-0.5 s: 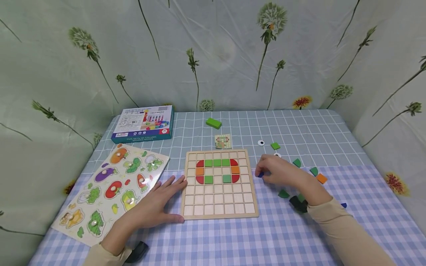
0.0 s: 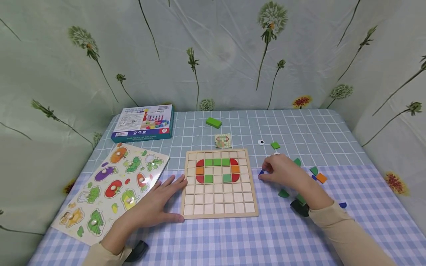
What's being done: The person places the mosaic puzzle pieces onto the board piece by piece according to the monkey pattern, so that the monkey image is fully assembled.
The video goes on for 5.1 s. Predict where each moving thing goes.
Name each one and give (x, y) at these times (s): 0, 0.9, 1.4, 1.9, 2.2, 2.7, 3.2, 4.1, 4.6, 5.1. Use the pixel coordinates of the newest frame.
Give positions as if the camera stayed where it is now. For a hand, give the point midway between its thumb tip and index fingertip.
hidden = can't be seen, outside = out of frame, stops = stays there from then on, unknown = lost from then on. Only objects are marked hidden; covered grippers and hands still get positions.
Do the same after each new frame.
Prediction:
blue semicircle tile: (262, 172) (244, 168) stops
right hand: (260, 176) (242, 172) (243, 171) (244, 170) (277, 173) (330, 191) (316, 183) (314, 184) (308, 186) (307, 185)

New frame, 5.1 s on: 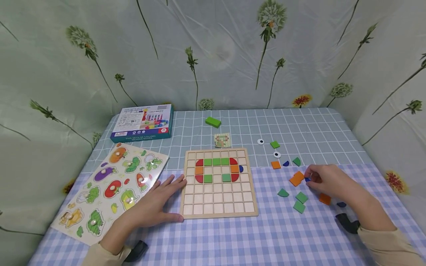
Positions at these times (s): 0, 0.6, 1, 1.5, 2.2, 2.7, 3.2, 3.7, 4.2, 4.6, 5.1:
blue semicircle tile: (308, 180) (311, 180) (311, 180) (264, 163) (200, 168) (192, 170) stops
right hand: (307, 185) (313, 184) (312, 184) (264, 168) (200, 170) (190, 173) (189, 173) (193, 166) (249, 142) (255, 144) (257, 144)

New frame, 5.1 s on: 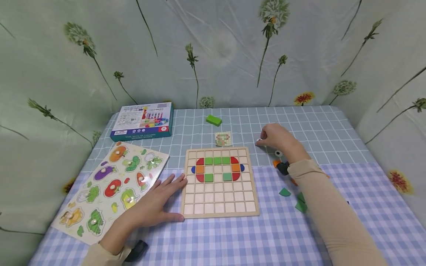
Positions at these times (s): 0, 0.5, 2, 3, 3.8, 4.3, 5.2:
round white eye tile: (259, 141) (259, 140) (213, 165) (208, 169) stops
right hand: (258, 143) (257, 142) (213, 169) (207, 172) (213, 166) (260, 153) (276, 155)

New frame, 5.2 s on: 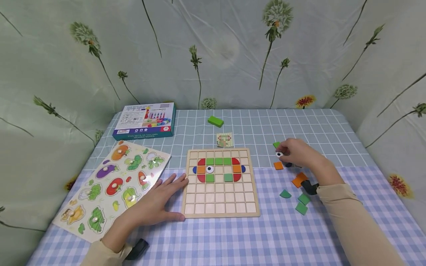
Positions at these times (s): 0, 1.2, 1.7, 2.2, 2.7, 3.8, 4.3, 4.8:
round white eye tile: (279, 154) (230, 167) stops
right hand: (277, 157) (230, 170) (225, 171) (225, 172) (228, 178) (244, 161) (285, 157) (279, 168)

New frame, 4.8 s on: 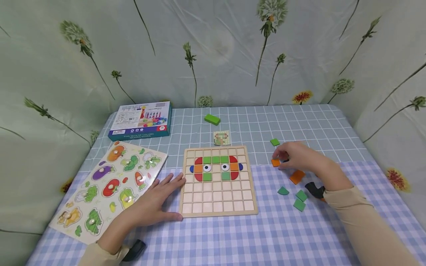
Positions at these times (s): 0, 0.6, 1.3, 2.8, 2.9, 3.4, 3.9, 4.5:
orange square tile: (276, 163) (275, 163) (269, 164) (216, 186) stops
right hand: (276, 165) (275, 165) (268, 168) (215, 189) (214, 189) (215, 187) (250, 168) (291, 179)

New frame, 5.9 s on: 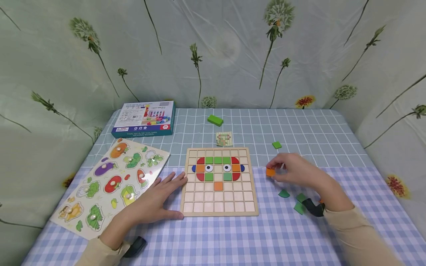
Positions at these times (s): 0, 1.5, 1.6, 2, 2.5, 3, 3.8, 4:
orange square tile: (271, 172) (211, 186) stops
right hand: (268, 175) (208, 190) (207, 190) (206, 190) (206, 190) (213, 183) (279, 170) (295, 175)

